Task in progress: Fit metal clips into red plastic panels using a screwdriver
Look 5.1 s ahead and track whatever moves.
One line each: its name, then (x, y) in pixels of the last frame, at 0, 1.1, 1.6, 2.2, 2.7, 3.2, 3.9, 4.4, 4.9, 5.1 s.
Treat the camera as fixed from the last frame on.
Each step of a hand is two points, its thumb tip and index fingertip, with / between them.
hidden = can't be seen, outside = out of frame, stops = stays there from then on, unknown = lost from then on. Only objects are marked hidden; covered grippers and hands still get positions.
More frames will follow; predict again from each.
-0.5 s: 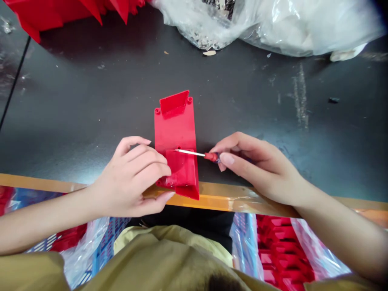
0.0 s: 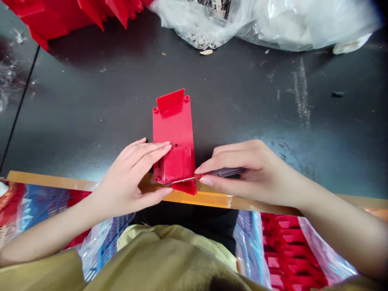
screwdriver with red and dark blue handle: (207, 175) (205, 179) (204, 180) (202, 180) (201, 181) (201, 180) (203, 179) (202, 175) (202, 178) (203, 178)
left hand: (168, 187)/(173, 149) (170, 183)/(176, 146) (169, 185)/(176, 145) (171, 186)/(170, 148) (171, 185)/(171, 147) (169, 186)/(169, 148) (169, 179)/(172, 147) (167, 176)/(172, 145) (169, 181)/(173, 142) (169, 177)/(173, 143)
right hand: (204, 181)/(195, 179) (200, 182)/(200, 182) (200, 182)/(201, 182) (201, 182)/(198, 183) (196, 180)/(201, 183) (197, 177)/(201, 183) (196, 179)/(196, 183) stops

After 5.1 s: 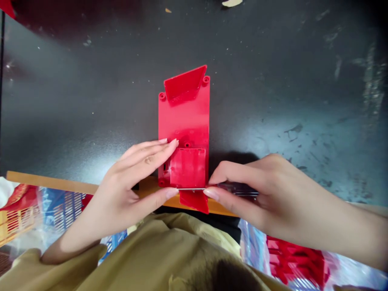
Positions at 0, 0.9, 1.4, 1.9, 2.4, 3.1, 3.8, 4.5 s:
left hand: (175, 185)/(181, 144) (164, 181)/(179, 143) (169, 187)/(180, 143) (167, 182)/(181, 143) (173, 181)/(180, 143) (161, 180)/(184, 139) (175, 181)/(181, 140) (172, 179)/(186, 141)
right hand: (208, 191)/(205, 188) (206, 185)/(210, 198) (204, 189)/(209, 199) (205, 188)/(206, 196) (203, 184)/(208, 194) (205, 185)/(214, 203) (204, 188)/(210, 201) (203, 184)/(211, 206)

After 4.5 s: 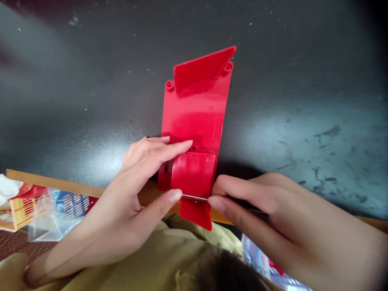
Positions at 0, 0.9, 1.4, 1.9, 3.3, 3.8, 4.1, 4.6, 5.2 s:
red plastic panel: (192, 140) (191, 142) (190, 141) (190, 140) (193, 146) (192, 151) (189, 150) (187, 153) (192, 142)
screwdriver with red and dark blue handle: (222, 202) (225, 200) (223, 202) (227, 201) (241, 202) (236, 206) (227, 207) (223, 204) (226, 200)
left hand: (174, 187)/(191, 146) (167, 189)/(184, 141) (170, 181)/(178, 142) (174, 184)/(182, 155) (193, 198)/(176, 157) (191, 195)/(172, 163) (185, 195)/(171, 162) (188, 193)/(169, 163) (189, 188)/(178, 154)
right hand: (210, 196)/(218, 219) (212, 205)/(207, 205) (214, 203)/(214, 217) (214, 204)/(225, 221) (237, 206)/(232, 202) (232, 212)/(225, 202) (224, 212)/(220, 204) (216, 211)/(221, 200) (217, 201)/(225, 206)

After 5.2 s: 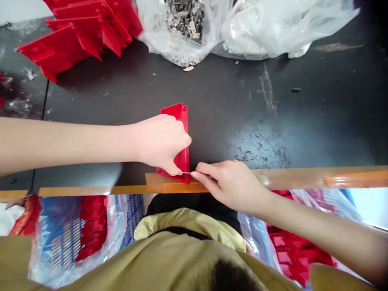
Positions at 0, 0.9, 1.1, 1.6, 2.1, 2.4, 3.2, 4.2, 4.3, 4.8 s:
screwdriver with red and dark blue handle: (201, 174) (212, 168) (205, 175) (206, 175) (207, 174) (207, 175) (208, 174) (209, 160) (212, 163) (205, 171)
left hand: (178, 169)/(169, 151) (176, 158)/(178, 146) (176, 165)/(183, 149) (179, 169)/(189, 150) (184, 169)/(187, 151) (185, 166)/(188, 150) (184, 169)/(189, 150) (184, 152)/(189, 150) (182, 147)/(190, 149) (182, 163)/(189, 151)
right hand: (194, 173)/(203, 181) (209, 170)/(208, 175) (203, 175)/(194, 174) (201, 174)/(201, 177) (202, 174)/(201, 181) (200, 173)/(205, 184) (198, 173)/(207, 185) (204, 159)/(216, 172) (206, 161)/(217, 174) (196, 171)/(202, 181)

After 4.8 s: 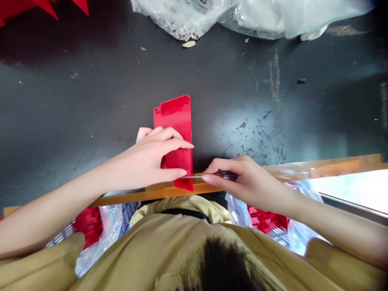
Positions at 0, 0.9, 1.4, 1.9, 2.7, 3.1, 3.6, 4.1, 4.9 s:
left hand: (186, 170)/(192, 153) (188, 167)/(193, 152) (181, 163)/(194, 152) (187, 171)/(194, 151) (185, 169)/(192, 151) (187, 167)/(193, 151) (177, 166)/(196, 147) (179, 169)/(196, 150) (186, 171)/(195, 152)
right hand: (202, 178)/(206, 185) (204, 173)/(216, 184) (204, 178)/(207, 184) (204, 176)/(209, 184) (203, 172)/(216, 178) (201, 170)/(209, 177) (201, 175)/(210, 182) stops

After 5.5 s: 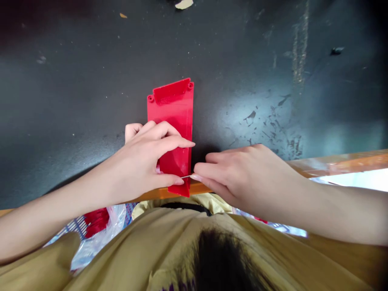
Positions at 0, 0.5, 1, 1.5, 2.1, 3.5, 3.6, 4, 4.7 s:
screwdriver with red and dark blue handle: (204, 174) (204, 176) (204, 174) (204, 175) (204, 175) (204, 179) (204, 179) (207, 170) (212, 183)
left hand: (185, 175)/(192, 150) (181, 174)/(191, 150) (176, 168)/(192, 150) (177, 166)/(192, 152) (188, 175)/(193, 150) (182, 169)/(193, 151) (180, 168)/(192, 151) (181, 165)/(193, 152) (174, 163)/(194, 147)
right hand: (201, 172)/(210, 180) (203, 173)/(211, 181) (201, 172)/(213, 180) (200, 174)/(211, 182) (202, 174)/(210, 182) (207, 179)/(207, 185) (210, 180)/(207, 185) (199, 169)/(214, 182) (206, 185)/(208, 191)

